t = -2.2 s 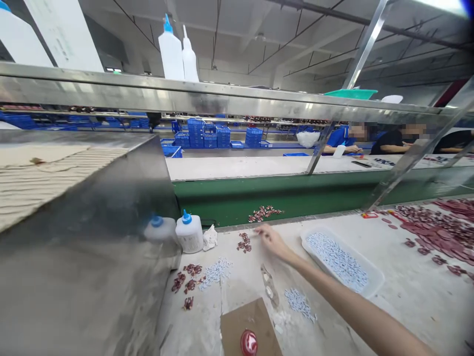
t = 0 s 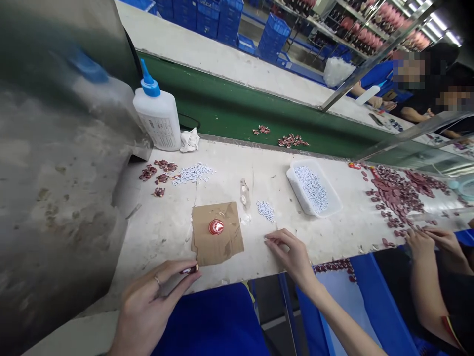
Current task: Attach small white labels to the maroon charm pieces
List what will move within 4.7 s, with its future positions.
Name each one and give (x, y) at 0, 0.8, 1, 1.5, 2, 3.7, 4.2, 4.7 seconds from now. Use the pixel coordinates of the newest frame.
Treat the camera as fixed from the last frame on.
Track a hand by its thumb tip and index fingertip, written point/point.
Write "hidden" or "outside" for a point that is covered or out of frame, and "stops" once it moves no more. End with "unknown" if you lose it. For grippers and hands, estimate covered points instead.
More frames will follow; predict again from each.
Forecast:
maroon charm: (190, 270) (186, 258) (185, 258) (204, 263) (203, 262) (251, 174) stops
small white label: (265, 240) (223, 226) (222, 227) (210, 252) (204, 256) hidden hidden hidden
small white label: hidden hidden hidden hidden hidden hidden (258, 222) (236, 227)
left hand: (197, 276)/(193, 268) (184, 262)/(183, 256) (184, 262)/(182, 255) (199, 263)/(201, 256) (199, 264)/(201, 256) unknown
right hand: (268, 240)/(266, 240) (229, 228)/(224, 229) (229, 227)/(223, 230) (218, 254)/(213, 255) (214, 262)/(204, 260) (264, 215)/(260, 217) (261, 223)/(259, 222) (241, 228)/(237, 228)

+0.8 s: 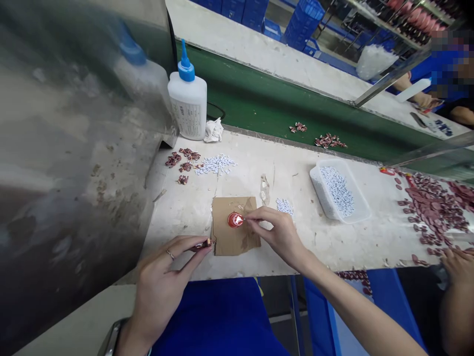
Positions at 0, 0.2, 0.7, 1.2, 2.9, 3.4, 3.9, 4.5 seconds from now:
maroon charm: (202, 244) (202, 244) (220, 252) (218, 250) (273, 169) stops
maroon charm: hidden hidden hidden hidden hidden hidden (193, 260) (203, 243)
small white label: (244, 219) (242, 219) (236, 242) (230, 245) hidden hidden hidden hidden
small white label: hidden hidden hidden hidden hidden (277, 219) (255, 221) (243, 220)
left hand: (207, 248)/(208, 243) (207, 248)/(206, 242) (223, 252)/(227, 245) (223, 252)/(227, 245) unknown
right hand: (249, 221)/(244, 222) (249, 220)/(243, 222) (243, 246)/(240, 246) (238, 253)/(230, 250) (284, 212)/(279, 214) (280, 220)/(278, 219) (260, 222)/(257, 222) (249, 221)/(242, 222)

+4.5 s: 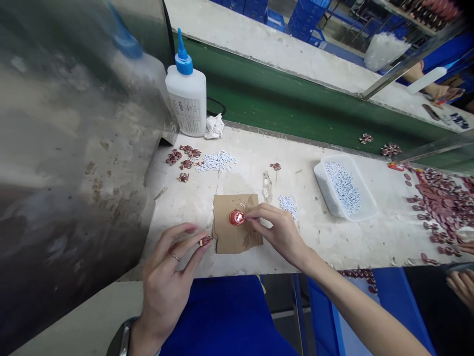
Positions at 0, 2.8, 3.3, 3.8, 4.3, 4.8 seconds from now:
maroon charm: (204, 240) (284, 172) stops
maroon charm: hidden hidden hidden (165, 299) (207, 242) (205, 235)
small white label: hidden (273, 212) (269, 214) (268, 218) (253, 215) (244, 216)
right hand: (250, 219)/(244, 220) (284, 216)/(274, 215) (276, 216)/(269, 217) (273, 219)/(269, 222) (254, 217)/(254, 215) (252, 218)/(244, 220)

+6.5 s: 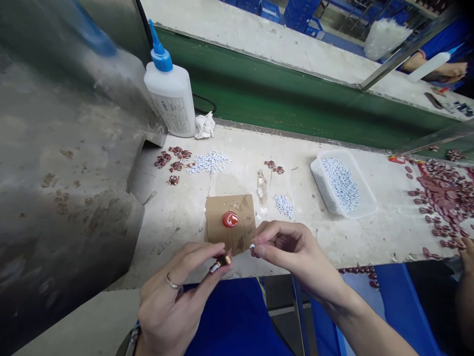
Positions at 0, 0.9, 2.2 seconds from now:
small white label: (253, 246) (230, 253) (231, 250)
right hand: (252, 248)/(255, 250) (238, 260)/(230, 256) (259, 254)/(249, 233)

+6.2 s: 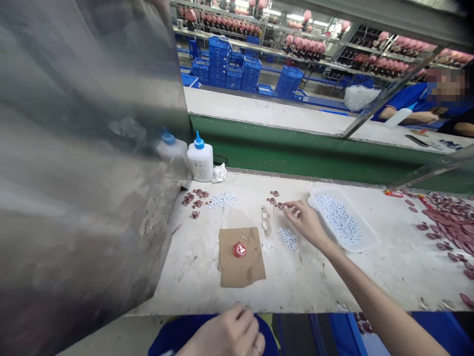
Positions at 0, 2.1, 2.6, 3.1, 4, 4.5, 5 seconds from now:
maroon charm: hidden hidden hidden (211, 273) (216, 276) (229, 283) (231, 288)
small white label: hidden hidden hidden (276, 260) (246, 248) (242, 262) (235, 270)
right hand: (286, 211)/(284, 207) (289, 268)/(286, 264) (287, 266)/(276, 264) (281, 263)/(275, 265) (252, 250)/(246, 251) (245, 264)/(244, 264) (239, 276)/(235, 274)

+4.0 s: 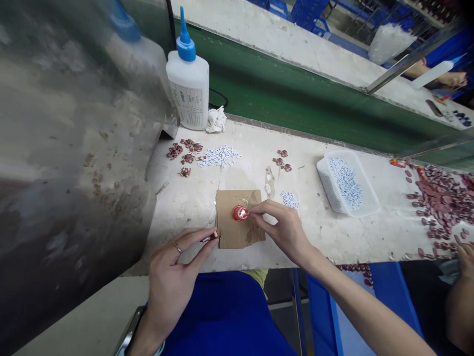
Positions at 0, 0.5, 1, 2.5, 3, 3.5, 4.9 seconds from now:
maroon charm: (210, 236) (225, 244) (227, 248) (270, 159) stops
maroon charm: hidden hidden hidden hidden hidden (201, 263) (218, 234)
small white label: (248, 213) (247, 231) (240, 243) hidden hidden hidden hidden
small white label: hidden hidden hidden hidden (285, 207) (275, 212) (248, 212)
left hand: (213, 242)/(215, 233) (226, 246)/(229, 238) (230, 250)/(236, 242) unknown
right hand: (255, 215)/(247, 216) (251, 232)/(250, 234) (245, 248)/(241, 247) (292, 200)/(288, 204) (291, 212)/(283, 211) (282, 218)/(273, 218) (253, 214)/(246, 215)

